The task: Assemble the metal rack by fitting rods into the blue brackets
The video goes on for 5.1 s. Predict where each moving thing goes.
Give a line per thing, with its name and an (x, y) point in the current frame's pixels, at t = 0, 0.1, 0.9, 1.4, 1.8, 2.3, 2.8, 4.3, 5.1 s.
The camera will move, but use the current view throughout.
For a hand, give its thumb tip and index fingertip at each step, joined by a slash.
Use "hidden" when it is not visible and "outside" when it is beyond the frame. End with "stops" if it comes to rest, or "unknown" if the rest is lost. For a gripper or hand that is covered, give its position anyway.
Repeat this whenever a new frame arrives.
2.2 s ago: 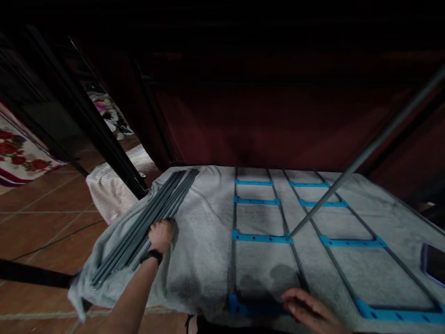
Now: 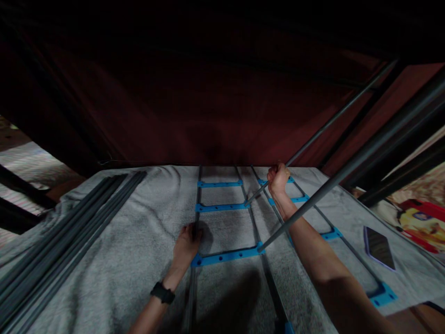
gray metal rod: (313, 139) (312, 138) (289, 112) (285, 107) (286, 111) (295, 112) (287, 122) (268, 110) (257, 110)
left hand: (198, 231)/(197, 226) (198, 231)/(197, 226) (198, 232)/(197, 229) (196, 231)/(197, 225) (196, 229)/(196, 224) (221, 211)/(231, 204) stops
right hand: (281, 157)/(280, 172) (278, 158)/(277, 172) (254, 160)/(261, 173) (255, 155)/(263, 168) (253, 164)/(263, 174) (257, 164)/(267, 176) (259, 150)/(265, 164) (246, 144)/(251, 152) (241, 145)/(246, 153)

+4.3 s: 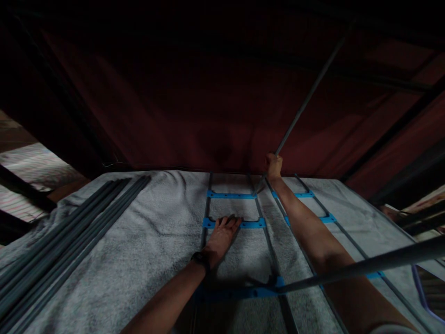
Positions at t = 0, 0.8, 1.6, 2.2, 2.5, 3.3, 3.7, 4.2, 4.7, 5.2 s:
gray metal rod: (300, 111) (284, 112) (295, 114) stops
gray metal rod: (369, 265) (369, 265) (369, 265) outside outside outside outside outside (396, 156) (331, 120)
left hand: (229, 231)/(242, 220) (229, 230)/(242, 220) (238, 227)/(241, 219) (234, 229)/(242, 220) (235, 228)/(242, 219) (271, 295)/(280, 284) (268, 295)/(275, 287) (273, 297)/(275, 283) (273, 297)/(275, 284) (269, 298)/(275, 283)
right hand: (263, 151)/(269, 161) (257, 152)/(263, 162) (302, 282)/(285, 283) (280, 277)/(288, 297) (280, 276)/(286, 297) (278, 281)/(284, 300) (279, 278)/(286, 300) (300, 218)/(302, 236) (272, 209)/(274, 222) (261, 208)/(266, 219)

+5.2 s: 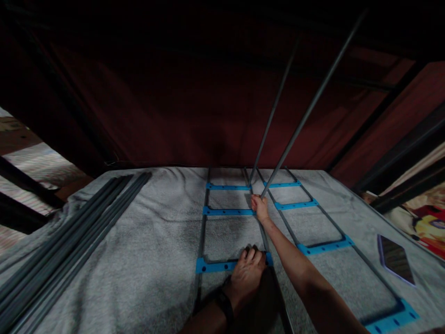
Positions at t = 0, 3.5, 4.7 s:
gray metal rod: (305, 118) (213, 234) (202, 218)
left hand: (260, 266)/(265, 256) outside/(210, 306) (251, 217)/(258, 209)
right hand: (252, 195)/(256, 205) (351, 265)/(345, 252) (357, 226)/(357, 229)

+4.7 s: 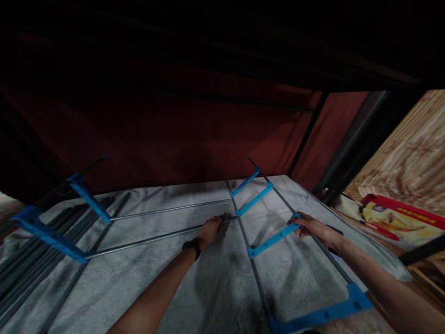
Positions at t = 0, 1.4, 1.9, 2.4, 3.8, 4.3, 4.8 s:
gray metal rod: (172, 209) (172, 209) (172, 209) (172, 209) (167, 212) (166, 210) (161, 212)
gray metal rod: (163, 237) (160, 242) (162, 243) (163, 242) (154, 247) stops
rack side frame with blue brackets: (274, 238) (266, 266) (257, 268) (262, 270) hidden hidden (264, 251)
left hand: (215, 228)/(224, 220) (216, 236)/(228, 228) (235, 233)/(240, 223) (235, 231)/(236, 226) (218, 210)/(224, 206) (219, 208)/(226, 206) (214, 209)/(223, 205)
right hand: (290, 221)/(293, 223) (277, 245)/(282, 246) (266, 243)/(265, 248) (241, 233)/(237, 227) unknown

